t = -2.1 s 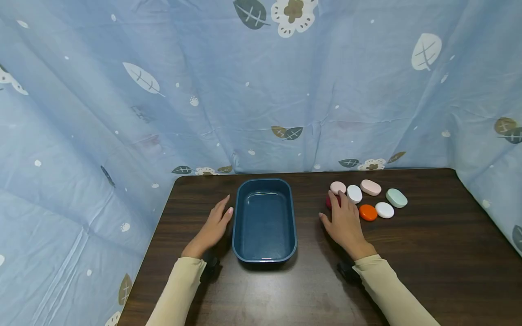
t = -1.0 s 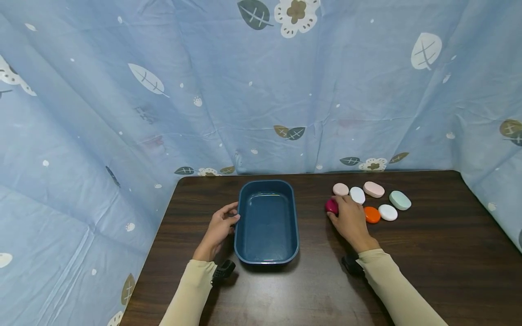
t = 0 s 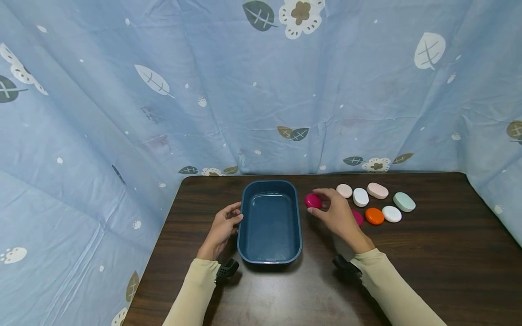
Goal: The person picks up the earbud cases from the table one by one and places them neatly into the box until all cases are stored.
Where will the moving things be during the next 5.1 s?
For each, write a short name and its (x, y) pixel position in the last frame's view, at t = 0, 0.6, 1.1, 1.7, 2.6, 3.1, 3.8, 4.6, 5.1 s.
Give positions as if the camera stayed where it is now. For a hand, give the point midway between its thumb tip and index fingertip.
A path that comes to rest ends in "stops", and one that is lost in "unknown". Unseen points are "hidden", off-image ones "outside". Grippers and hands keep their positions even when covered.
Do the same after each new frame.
magenta round earbud case: (313, 201) (289, 198) (274, 197) (264, 200) (258, 208) stops
right hand: (311, 201) (286, 199) (271, 198) (260, 201) (283, 194) (318, 203) (357, 218) (355, 223) (348, 222)

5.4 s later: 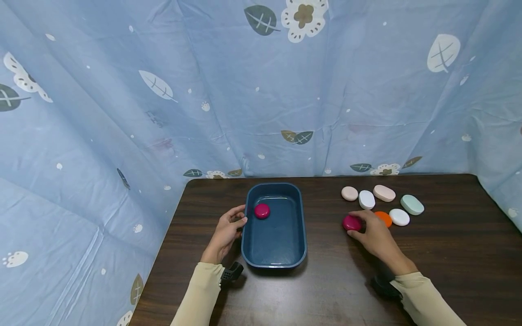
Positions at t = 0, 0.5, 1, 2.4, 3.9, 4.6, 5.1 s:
magenta round earbud case: (352, 223) (341, 219) (324, 210) (278, 200) (277, 206) stops
right hand: (350, 225) (338, 220) (322, 211) (275, 201) (290, 198) (332, 207) (362, 214)

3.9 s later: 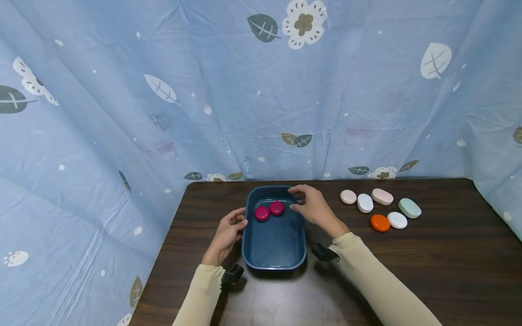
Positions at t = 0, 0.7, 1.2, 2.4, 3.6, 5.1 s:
orange round earbud case: (380, 223) (380, 223) (380, 223) (380, 222) (355, 224) (285, 212)
right hand: (290, 199) (331, 208) (360, 216) (384, 225) (354, 227) (281, 215)

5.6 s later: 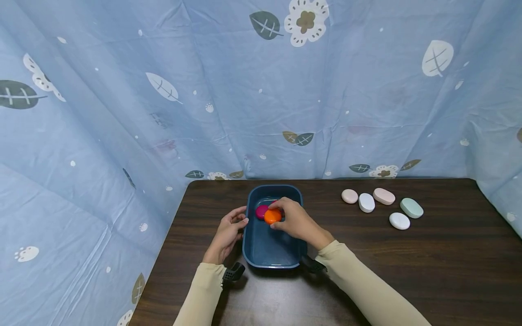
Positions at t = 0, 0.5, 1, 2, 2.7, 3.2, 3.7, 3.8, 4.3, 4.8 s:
orange round earbud case: (272, 216) (267, 220) (265, 226) (267, 230) stops
white round earbud case: (400, 221) (400, 221) (400, 221) (400, 221) (400, 221) (400, 221) (399, 218) (399, 218) (399, 219) (389, 219)
right hand: (268, 219) (261, 224) (261, 227) (344, 211) (393, 218) (404, 222) (404, 221) (403, 221) (400, 221) (387, 220)

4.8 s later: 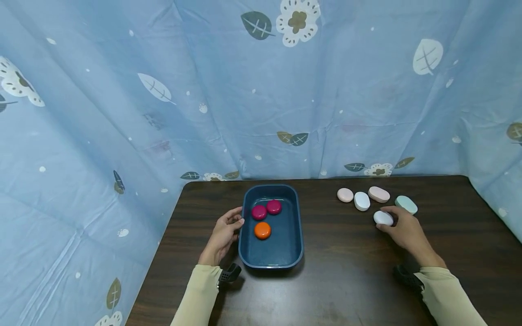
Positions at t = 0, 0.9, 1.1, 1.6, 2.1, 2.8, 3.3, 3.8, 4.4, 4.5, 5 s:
white round earbud case: (383, 218) (325, 210) (314, 209) (293, 207) (280, 213) (275, 218) (276, 220) (279, 223) stops
right hand: (382, 219) (322, 211) (312, 209) (290, 210) (276, 216) (271, 222) (272, 222) (294, 203) (334, 198) (338, 198) (345, 197)

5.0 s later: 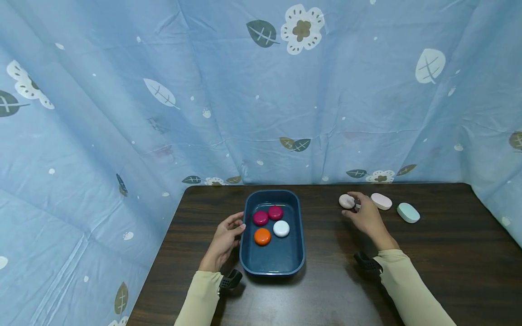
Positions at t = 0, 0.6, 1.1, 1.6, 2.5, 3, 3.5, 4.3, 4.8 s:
pale pink round earbud case: (347, 201) (346, 200) (340, 206) (335, 214) (303, 215) (284, 223) (272, 232) (262, 246) (260, 256)
right hand: (347, 203) (342, 204) (335, 208) (332, 214) (298, 216) (279, 226) (267, 236) (255, 251) (259, 247)

